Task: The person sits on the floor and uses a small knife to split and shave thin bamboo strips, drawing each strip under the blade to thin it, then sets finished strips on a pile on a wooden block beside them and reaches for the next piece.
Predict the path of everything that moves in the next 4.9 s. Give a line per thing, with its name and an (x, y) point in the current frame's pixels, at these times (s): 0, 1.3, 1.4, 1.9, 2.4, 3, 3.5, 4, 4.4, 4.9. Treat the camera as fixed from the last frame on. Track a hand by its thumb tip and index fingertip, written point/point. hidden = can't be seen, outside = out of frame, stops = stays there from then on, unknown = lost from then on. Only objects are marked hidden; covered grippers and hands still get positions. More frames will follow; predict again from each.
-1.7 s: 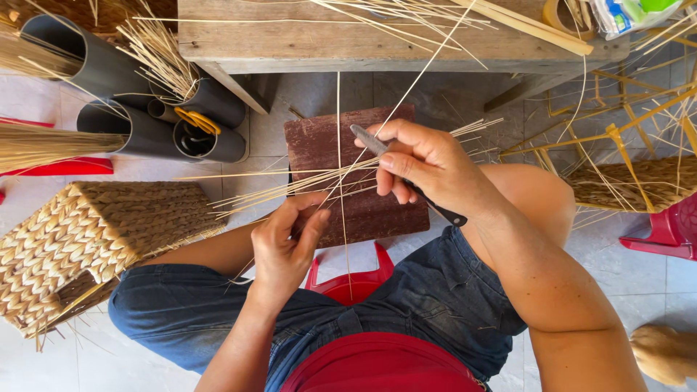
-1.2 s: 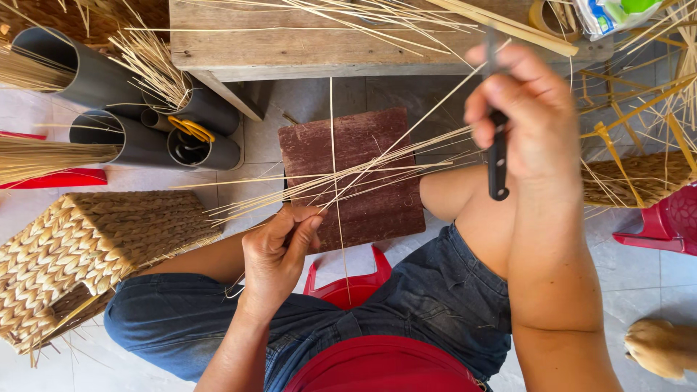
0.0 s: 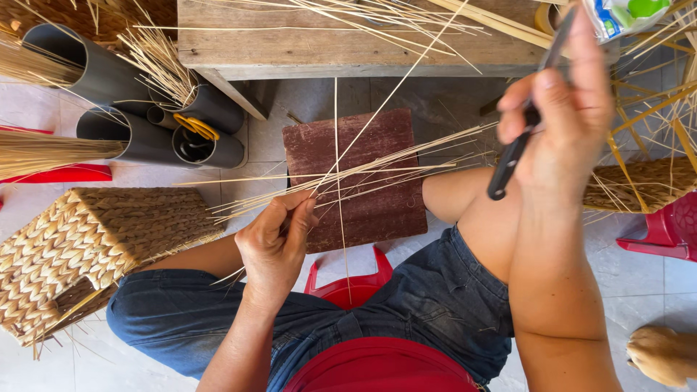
small black-handled knife: (534, 107) (436, 164) (464, 146) (441, 159) (410, 190) (452, 153) (430, 173) (415, 175) (408, 187) (379, 202)
thin bamboo strip: (381, 109) (411, 123) (424, 119) (422, 119) (403, 120) (419, 126) (410, 126) (396, 132) (400, 129) (380, 125)
left hand: (312, 201)/(309, 194) (356, 186)/(361, 178) (355, 191)/(363, 184) (343, 207)/(354, 207) (354, 196)/(364, 190) (343, 209)/(354, 209) (348, 203)/(358, 201) (339, 212)/(350, 210) (355, 202)/(362, 196) (343, 202)/(348, 202)
right hand: (522, 81)/(550, 24) (425, 144)/(410, 115) (443, 127)/(429, 101) (436, 137)/(420, 117) (392, 173)/(371, 145) (443, 127)/(426, 108) (408, 153)/(389, 137) (402, 156)/(387, 142) (395, 160)/(378, 145) (365, 193)/(348, 178)

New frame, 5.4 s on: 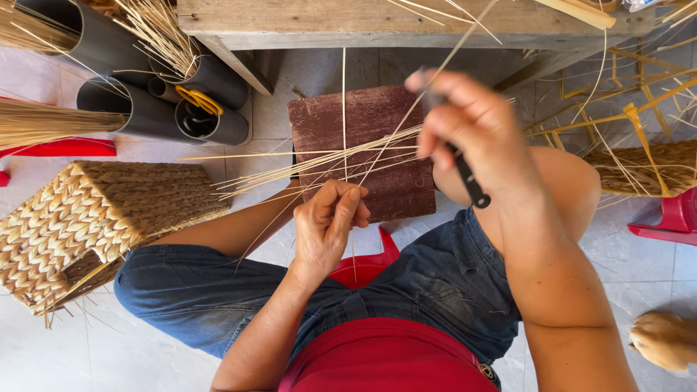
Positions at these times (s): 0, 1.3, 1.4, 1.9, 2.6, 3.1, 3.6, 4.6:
small black-handled knife: (450, 139) (562, 90) (577, 83) (500, 29) (399, 158) (401, 258) (397, 253) (391, 258)
thin bamboo strip: (416, 103) (425, 120) (412, 124) outside hidden hidden hidden hidden
thin bamboo strip: hidden hidden hidden hidden hidden hidden (336, 165) (333, 199)
left hand: (355, 190)/(364, 194) (261, 220)/(270, 227) (242, 215)/(254, 216) (253, 173)/(259, 162) (320, 163)/(317, 161) (331, 145)/(325, 144) (329, 152)/(330, 148) (306, 222)/(301, 221)
right hand: (432, 117)/(414, 89) (573, 43)/(564, 33) (585, 37)/(576, 31) outside (388, 117)/(376, 112) (387, 224)/(372, 220) (382, 218)/(366, 213) (378, 236)/(365, 210)

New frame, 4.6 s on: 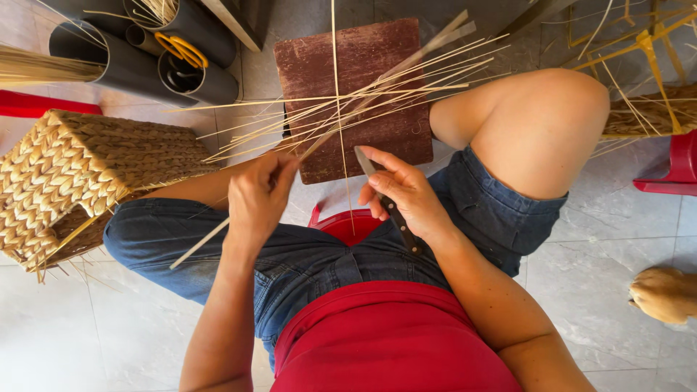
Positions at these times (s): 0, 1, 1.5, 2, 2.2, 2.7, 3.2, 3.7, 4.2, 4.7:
small black-handled knife: (388, 201) (436, 168) (442, 144) (393, 144) (391, 130) (403, 151) (406, 215) (549, 178) (400, 246) (414, 238)
thin bamboo strip: (325, 138) (311, 211) (251, 176) (289, 177) (293, 173) (295, 165) (369, 179) (340, 226) (391, 182) (401, 190)
left hand: (296, 163)/(291, 163) (265, 248)/(265, 246) (221, 243)/(225, 239) (263, 227)/(267, 222) (264, 224)/(268, 220) (271, 222)/(275, 217) (292, 253)/(292, 246) (262, 265)/(264, 256) (303, 252)/(307, 247) (319, 249)/(321, 246)
right hand: (373, 177)/(360, 152) (434, 127)/(422, 111) (438, 96)/(430, 84) (365, 124)/(370, 116) (361, 102)/(365, 105) (390, 112)/(370, 96) (392, 190)/(371, 164) (572, 144)/(560, 109) (385, 225)/(362, 194) (401, 215)/(379, 195)

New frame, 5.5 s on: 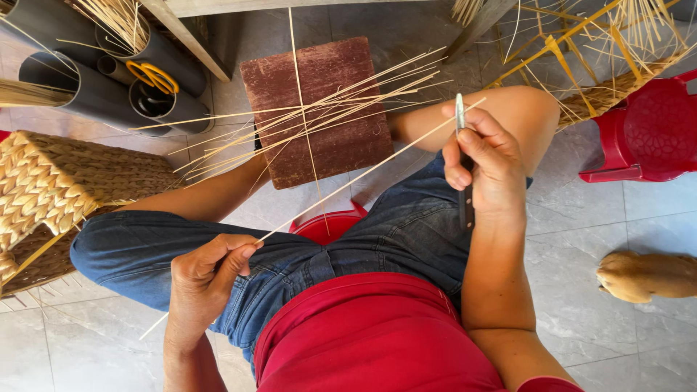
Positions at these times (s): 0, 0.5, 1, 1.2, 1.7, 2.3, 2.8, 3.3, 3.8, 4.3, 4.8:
small black-handled knife: (464, 161) (473, 154) (450, 174) (360, 221) (421, 178) (383, 211) (378, 202) (473, 156) (364, 217) (449, 159) (410, 186)
thin bamboo strip: (316, 206) (321, 208) (315, 170) (364, 157) (334, 187) (337, 156) (346, 168) (318, 203) (350, 162) (302, 195) (78, 244)
left hand: (255, 247)/(259, 242) (259, 250)/(260, 245) (254, 231)/(259, 228) (289, 221)/(292, 219) (270, 234)/(272, 233) (277, 216)/(281, 214) (282, 222)/(286, 222) (260, 241)/(263, 240) (283, 222)/(286, 220) (244, 236)/(247, 229) outside
right hand: (466, 131)/(449, 111) (482, 123)/(465, 105) (448, 146)/(435, 114) (344, 203)/(323, 182) (416, 150)/(398, 135) (375, 187)/(357, 158) (361, 177)/(341, 164) (479, 125)/(468, 104) (348, 202)/(327, 175) (448, 126)/(436, 108) (402, 161)/(383, 150)

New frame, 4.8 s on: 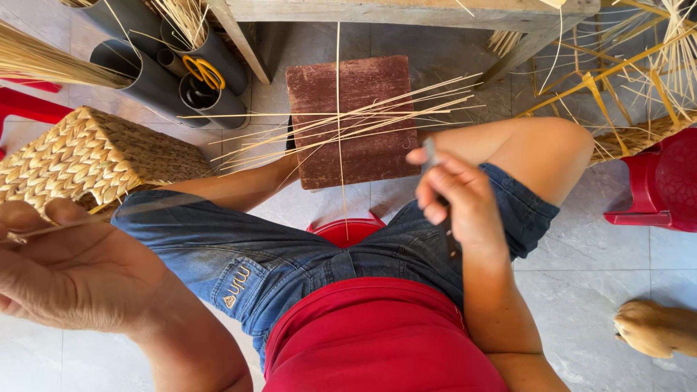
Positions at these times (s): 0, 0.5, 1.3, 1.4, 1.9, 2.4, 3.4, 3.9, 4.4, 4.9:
small black-handled knife: (441, 198) (392, 217) (398, 218) (382, 225) (434, 195) (478, 177) (391, 174) (389, 144) (451, 91) (416, 122)
thin bamboo strip: (136, 209) (320, 177) (388, 173) (385, 173) (373, 184) (343, 201) (364, 136) (367, 104) (385, 87) (373, 85)
left hand: (10, 230)/(39, 218) (299, 183)/(299, 180) (340, 218)/(348, 213) (334, 217)/(342, 213) (307, 230)/(316, 227) (285, 235)/(293, 230) (314, 182)/(319, 180) (320, 146)/(326, 141) (311, 139)/(317, 135) (316, 132)/(323, 129)
right hand: (436, 173)/(418, 160) (380, 197)/(366, 163) (381, 195)/(366, 173) (370, 203)/(353, 185) (427, 166)/(409, 151) (483, 146)/(470, 127) (373, 152)/(354, 132) (377, 122)/(359, 103) (450, 63)/(435, 54) (406, 115)/(410, 59)

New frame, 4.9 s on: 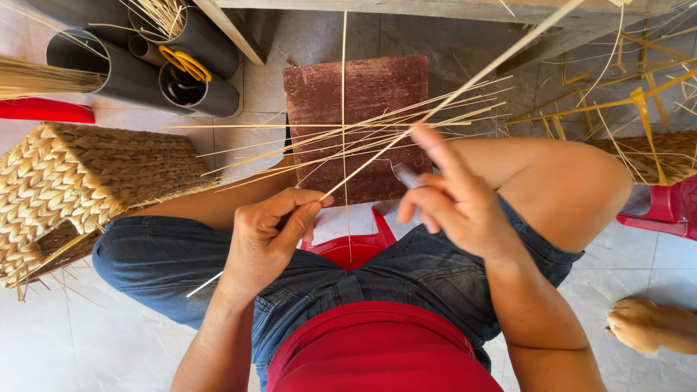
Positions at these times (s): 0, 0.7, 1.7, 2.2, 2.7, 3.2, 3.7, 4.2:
small black-handled knife: (436, 200) (534, 158) (549, 145) (404, 215) (452, 180) (561, 153) (416, 210) (539, 162)
thin bamboo strip: (387, 148) (385, 154) (380, 180) (381, 160) (401, 162) (356, 168) (382, 175) (388, 187)
left hand: (317, 207)/(326, 201) (317, 214)/(326, 207) (301, 224)/(308, 218) (325, 220)/(339, 222) (313, 228)/(326, 232) (292, 229)/(305, 226) (322, 228)/(331, 221) (297, 235)/(309, 231)
right hand: (424, 188)/(434, 122) (546, 122)/(561, 74) (570, 110)/(567, 88) (390, 197)/(372, 163) (445, 152)/(428, 133) (577, 115)/(573, 85) (399, 187)/(379, 167) (559, 130)/(551, 108)

